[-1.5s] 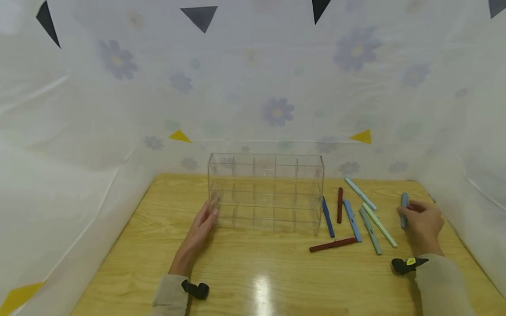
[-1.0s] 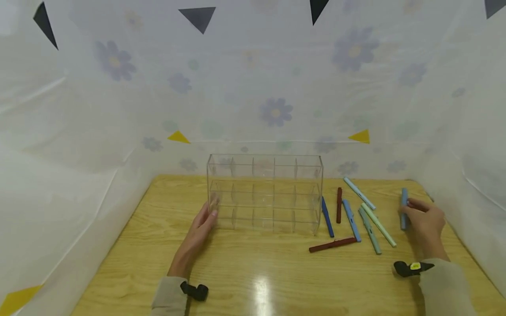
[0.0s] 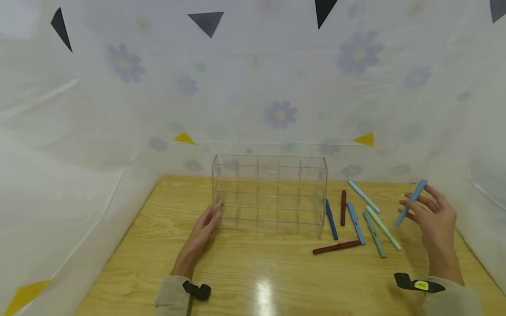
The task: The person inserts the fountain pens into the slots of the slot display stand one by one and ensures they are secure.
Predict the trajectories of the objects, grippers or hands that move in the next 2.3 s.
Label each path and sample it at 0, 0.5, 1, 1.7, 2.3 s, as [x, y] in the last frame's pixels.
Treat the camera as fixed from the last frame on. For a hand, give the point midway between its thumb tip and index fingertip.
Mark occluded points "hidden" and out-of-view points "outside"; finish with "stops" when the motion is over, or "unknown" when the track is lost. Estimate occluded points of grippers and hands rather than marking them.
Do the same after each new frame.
steel blue fountain pen: [411, 203] [394, 201] [379, 197] [358, 190] [327, 169]
right hand: [417, 191] [400, 190] [390, 182] [373, 175] [343, 153]

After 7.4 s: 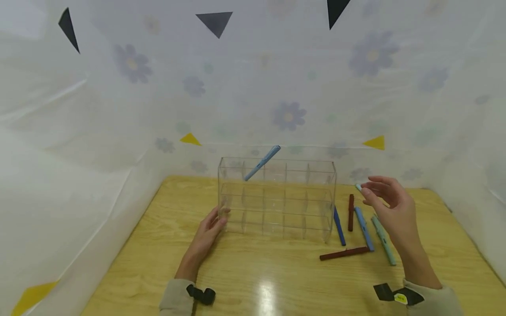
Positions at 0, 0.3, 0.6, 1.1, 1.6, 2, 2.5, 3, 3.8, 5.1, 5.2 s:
pale mint green fountain pen: hidden [391, 232] [391, 232] [391, 232] [391, 232] [391, 231] [397, 226] [398, 218] [382, 207] [346, 161] [342, 159]
right hand: [368, 186] [381, 193] [388, 200] [392, 212] [390, 222] [390, 225] [395, 218] [397, 206] [384, 196] [359, 143] [356, 140]

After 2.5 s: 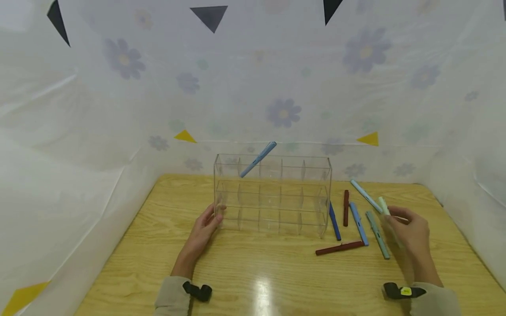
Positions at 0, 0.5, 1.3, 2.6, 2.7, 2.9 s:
pale mint green fountain pen: [391, 220] [392, 213] [377, 202] [341, 157] [338, 154] [327, 148]
right hand: [389, 213] [391, 201] [378, 191] [354, 139] [351, 136] [343, 131]

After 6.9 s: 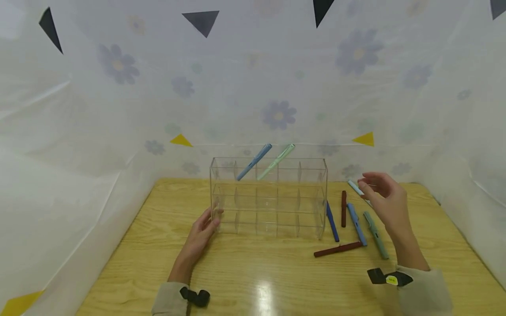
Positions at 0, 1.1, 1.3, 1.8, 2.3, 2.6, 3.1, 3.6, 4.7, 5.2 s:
sage green fountain pen: [376, 235] [376, 235] [376, 234] [376, 233] [377, 224] [374, 219] [371, 208] [366, 188] [331, 147] [317, 143]
right hand: [363, 181] [373, 214] [371, 219] [372, 217] [376, 201] [377, 197] [380, 189] [380, 170] [349, 129] [335, 127]

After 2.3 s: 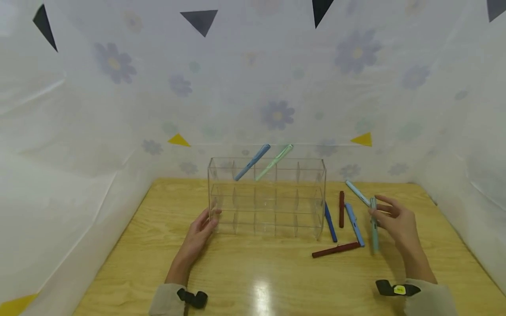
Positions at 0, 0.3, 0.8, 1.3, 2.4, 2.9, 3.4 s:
sage green fountain pen: [375, 225] [373, 220] [369, 209] [365, 189] [330, 148] [316, 144] [297, 154]
right hand: [373, 201] [375, 198] [378, 189] [378, 171] [348, 129] [334, 127] [316, 140]

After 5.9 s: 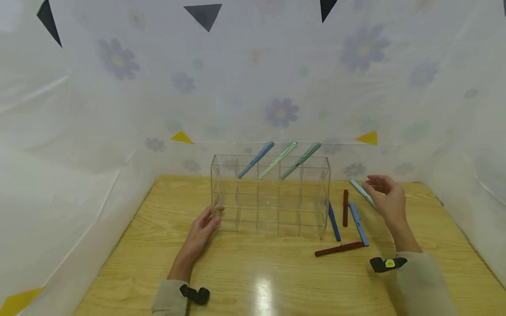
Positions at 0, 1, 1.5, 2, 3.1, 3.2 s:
pale sky blue fountain pen: [365, 195] [365, 194] [370, 192] [369, 187] [335, 174] [327, 173]
right hand: [368, 181] [366, 190] [370, 185] [369, 179] [345, 156] [338, 155]

